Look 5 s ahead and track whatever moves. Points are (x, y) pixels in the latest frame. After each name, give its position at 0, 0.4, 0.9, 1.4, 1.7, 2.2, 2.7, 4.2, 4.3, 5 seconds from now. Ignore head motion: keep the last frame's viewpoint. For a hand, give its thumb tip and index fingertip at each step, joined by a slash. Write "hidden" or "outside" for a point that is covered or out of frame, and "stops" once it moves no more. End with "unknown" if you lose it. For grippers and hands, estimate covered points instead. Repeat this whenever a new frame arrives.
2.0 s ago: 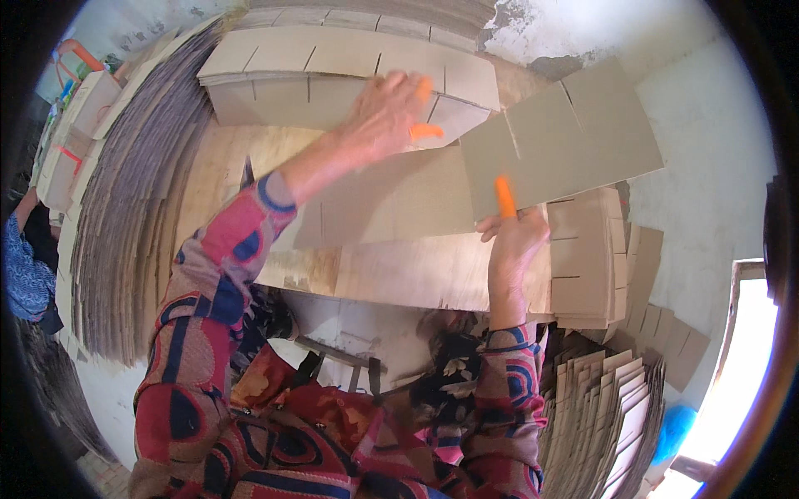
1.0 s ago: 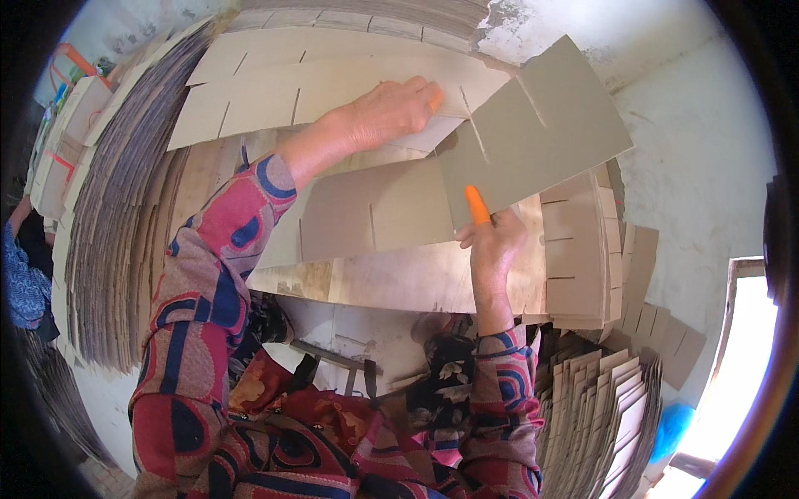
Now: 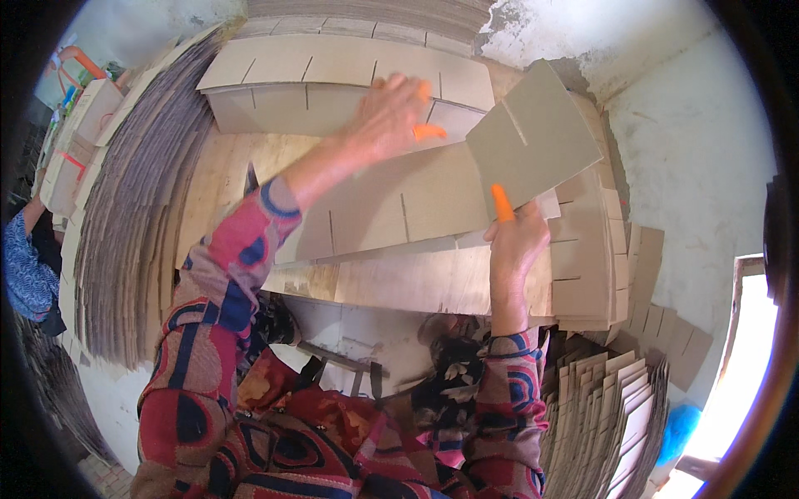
short slotted cardboard strip: (531, 150) (529, 146) (522, 142) (539, 139) (491, 187) (484, 248) stops
long slotted cardboard strip: (387, 252) (394, 249) (392, 246) (392, 258) (395, 281) (380, 255) (380, 255) (364, 269) (364, 269) (373, 259)
long slotted cardboard strip: (381, 203) (388, 197) (383, 198) (386, 228) (383, 246) (375, 245) (375, 245) (375, 245) (375, 245) (359, 196)
long slotted cardboard strip: (343, 60) (336, 64) (344, 68) (360, 120) (363, 172) (343, 168) (338, 153) stops
short slotted cardboard strip: (582, 247) (582, 247) (582, 247) (582, 247) (582, 247) (582, 247) (571, 238) (431, 244) (425, 246) (432, 244)
left hand: (437, 133)/(423, 95) (389, 92)/(393, 88) (406, 89)/(437, 68) (454, 159)/(487, 138) (428, 174)/(443, 172) (425, 205)/(432, 172) (377, 242)/(385, 200) (375, 277)/(371, 263) (377, 275)/(374, 259) (338, 204)/(349, 199)
right hand: (500, 209)/(503, 197) (494, 222)/(499, 195) (496, 196)/(502, 213) (510, 198)/(515, 199) (507, 219)/(507, 216) (549, 223)/(559, 209) (584, 287)/(608, 277) (471, 289)/(487, 252) (468, 290)/(482, 252) (465, 290)/(465, 244)

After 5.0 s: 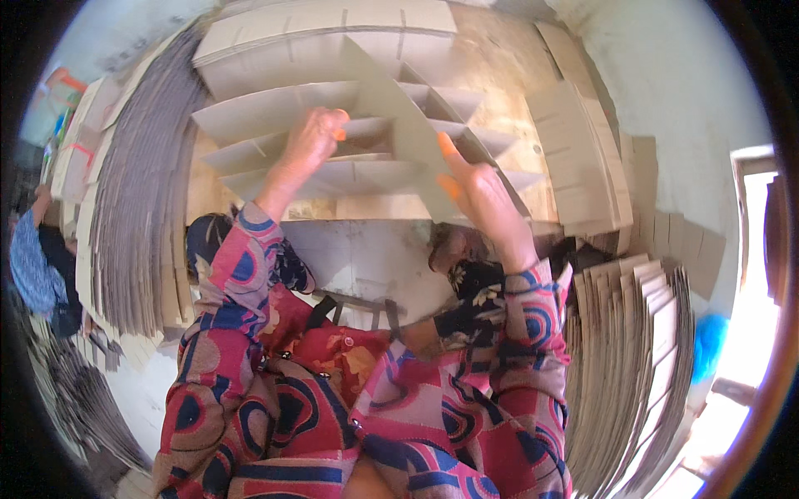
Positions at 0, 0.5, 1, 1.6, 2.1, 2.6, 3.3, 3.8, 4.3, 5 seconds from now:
short slotted cardboard strip: (412, 135) (409, 152) (400, 142) stops
short slotted cardboard strip: (568, 156) (568, 156) (565, 149) (570, 140) (618, 75) (334, 103) (332, 127) (339, 152) (335, 142) (335, 142)
short slotted cardboard strip: hidden hidden hidden hidden (556, 151) (556, 151) (556, 151) (556, 151) (562, 145) (595, 132)
left hand: (327, 131)/(336, 125) (337, 135)/(339, 111) (288, 192)/(276, 157) (295, 187)/(284, 158) (306, 187)/(292, 156) (327, 184)/(326, 174) (328, 180)/(328, 175) (332, 179)/(328, 173) (306, 195)/(300, 155) (301, 189)/(291, 161)
right hand: (455, 184)/(445, 135) (453, 180)/(445, 157) (588, 194)/(603, 184) (596, 180)/(603, 184) (625, 157)/(632, 151) (415, 168)/(423, 110) (396, 169)/(385, 122) (378, 195)/(374, 160) (576, 178)/(594, 160) (608, 171)/(620, 173)

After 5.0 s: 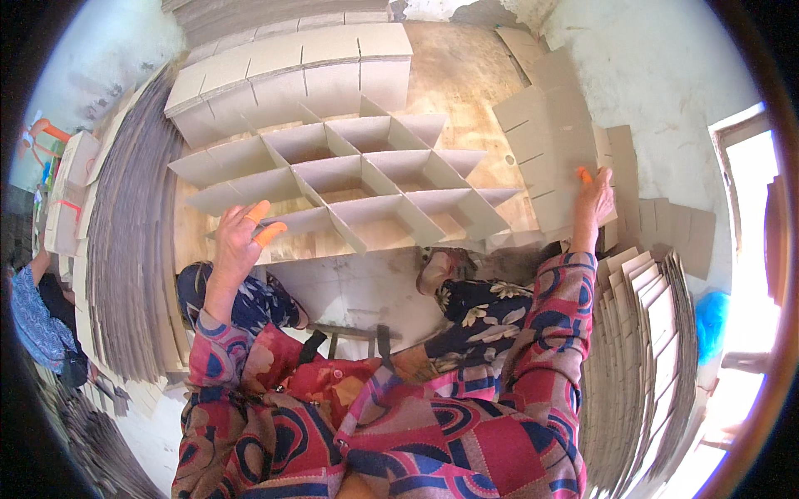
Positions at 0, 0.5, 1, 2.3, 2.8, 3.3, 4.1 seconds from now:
short slotted cardboard strip: (442, 172) (442, 172) (442, 172) (442, 172) (442, 172) (442, 172) (404, 172)
long slotted cardboard strip: (360, 212) (360, 212) (314, 208) (280, 214) (259, 238) (259, 238) (287, 220)
long slotted cardboard strip: (306, 141) (306, 141) (306, 141) (306, 141) (309, 130) (303, 132) (317, 127)
short slotted cardboard strip: (377, 177) (377, 177) (377, 177) (377, 177) (377, 177) (377, 177) (337, 187)
short slotted cardboard strip: (310, 190) (310, 190) (310, 190) (310, 190) (310, 190) (310, 190) (269, 208)
short slotted cardboard strip: (568, 135) (279, 149) (194, 198) (204, 206) (209, 203) (201, 201) (206, 233)
left hand: (278, 231)/(265, 205) (263, 230)/(249, 207) (260, 225)/(259, 223) (255, 218)/(258, 214) (205, 165)/(203, 155) (205, 169)/(202, 164) (250, 220)/(238, 155)
right hand: (586, 172)/(599, 172) (392, 179)/(391, 120) (281, 193)/(268, 144) (271, 206)/(249, 175) (283, 223)/(262, 192) (278, 222)/(255, 189) (362, 128)/(385, 103)

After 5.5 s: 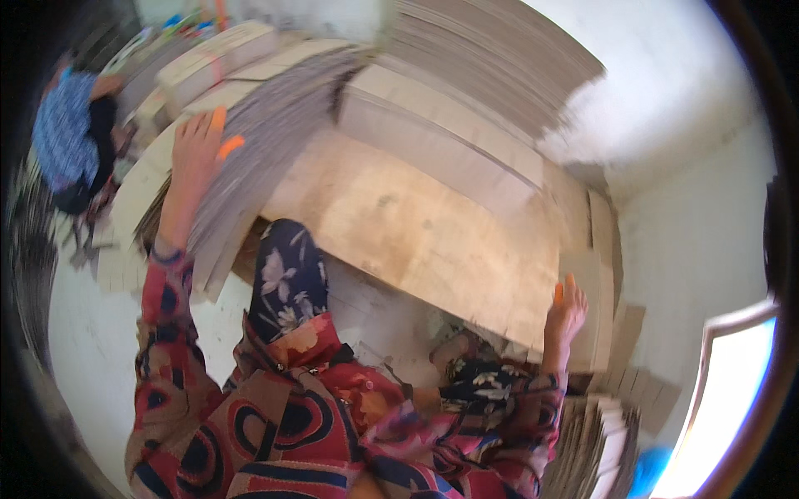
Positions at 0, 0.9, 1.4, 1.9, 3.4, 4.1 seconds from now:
short slotted cardboard strip: (579, 306) (572, 304) (575, 304) (577, 301) (631, 259) (575, 217)
left hand: (235, 142)/(224, 112) (301, 226)/(303, 211) (306, 223)/(306, 213) (306, 222)/(305, 213) (445, 162)/(448, 144) (473, 150)/(471, 146)
right hand: (560, 288)/(569, 277) (583, 333)/(596, 333) (594, 329)/(595, 334) (593, 329)/(593, 334) (612, 289)/(615, 281) (553, 247)/(546, 244)

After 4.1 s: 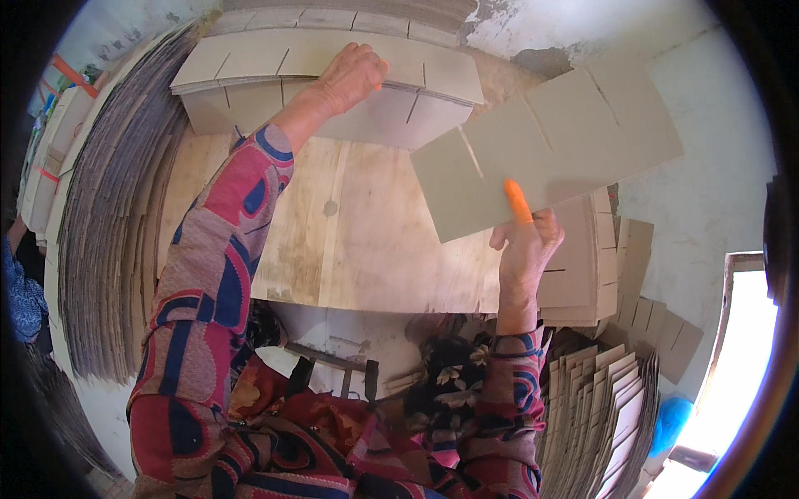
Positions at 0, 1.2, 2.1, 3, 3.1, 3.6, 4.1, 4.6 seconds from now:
short slotted cardboard strip: (547, 150) (558, 123) (523, 134) (520, 134) (526, 136) (526, 148) stops
long slotted cardboard strip: (325, 56) (330, 171) (363, 204) (354, 216) (358, 219) (426, 243) (384, 246) (385, 247)
long slotted cardboard strip: hidden (322, 55) (345, 62) (328, 106) (335, 116) (342, 185) (379, 203) (383, 204)
left hand: (372, 81)/(368, 76) (396, 201)/(402, 187) (368, 85)/(367, 67) (385, 125)/(414, 101) (392, 144)/(420, 121) (414, 231)/(422, 209) (365, 82)/(358, 70) (372, 76)/(383, 66)
right hand: (519, 204)/(507, 199) (486, 195)/(484, 192) (446, 199)/(449, 217) (459, 218)/(453, 220) (460, 214)/(456, 220) (491, 194)/(499, 192) (479, 188)/(490, 202) (486, 194)/(497, 197)

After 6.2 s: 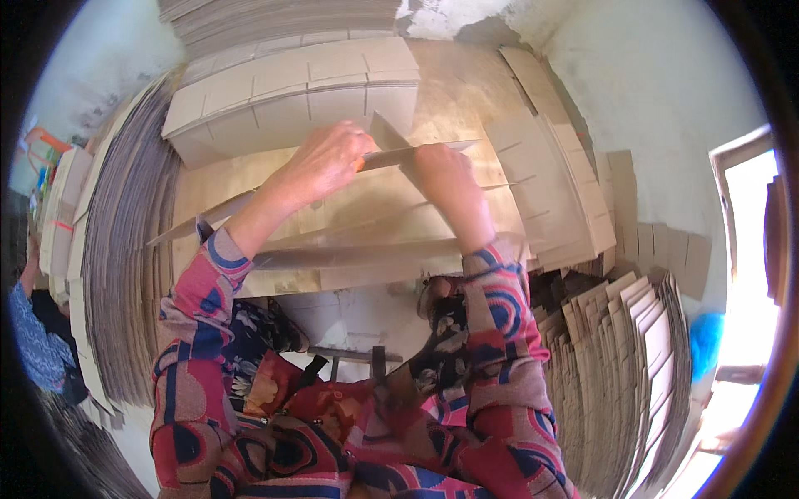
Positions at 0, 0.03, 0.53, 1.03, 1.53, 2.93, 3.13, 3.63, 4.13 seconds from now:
short slotted cardboard strip: (418, 175) (421, 185) (429, 200) (428, 209) (441, 203) stops
long slotted cardboard strip: (362, 253) (360, 254) (336, 241) (336, 241) (341, 235) (349, 246) stops
long slotted cardboard strip: (350, 225) (355, 221) (320, 207) stops
long slotted cardboard strip: (312, 181) (313, 184) (295, 175) stops
short slotted cardboard strip: (534, 185) (534, 185) (537, 182) (547, 188) (577, 142) (371, 204) (365, 209) (373, 218) (378, 231)
left hand: (355, 160)/(362, 158) (353, 161)/(360, 159) (398, 232)/(394, 170) (448, 219)/(436, 165) (332, 244)/(328, 234) (336, 254)/(328, 257) (340, 253)/(340, 247) (345, 252)/(341, 249) (346, 253)/(331, 259)
right hand: (422, 165)/(427, 166) (417, 167)/(423, 165) (556, 214)/(589, 187) (575, 222)/(591, 212) (599, 186)/(615, 174) (427, 241)/(421, 210) (428, 251)/(414, 216) (415, 256)/(410, 228) (562, 226)/(585, 199)

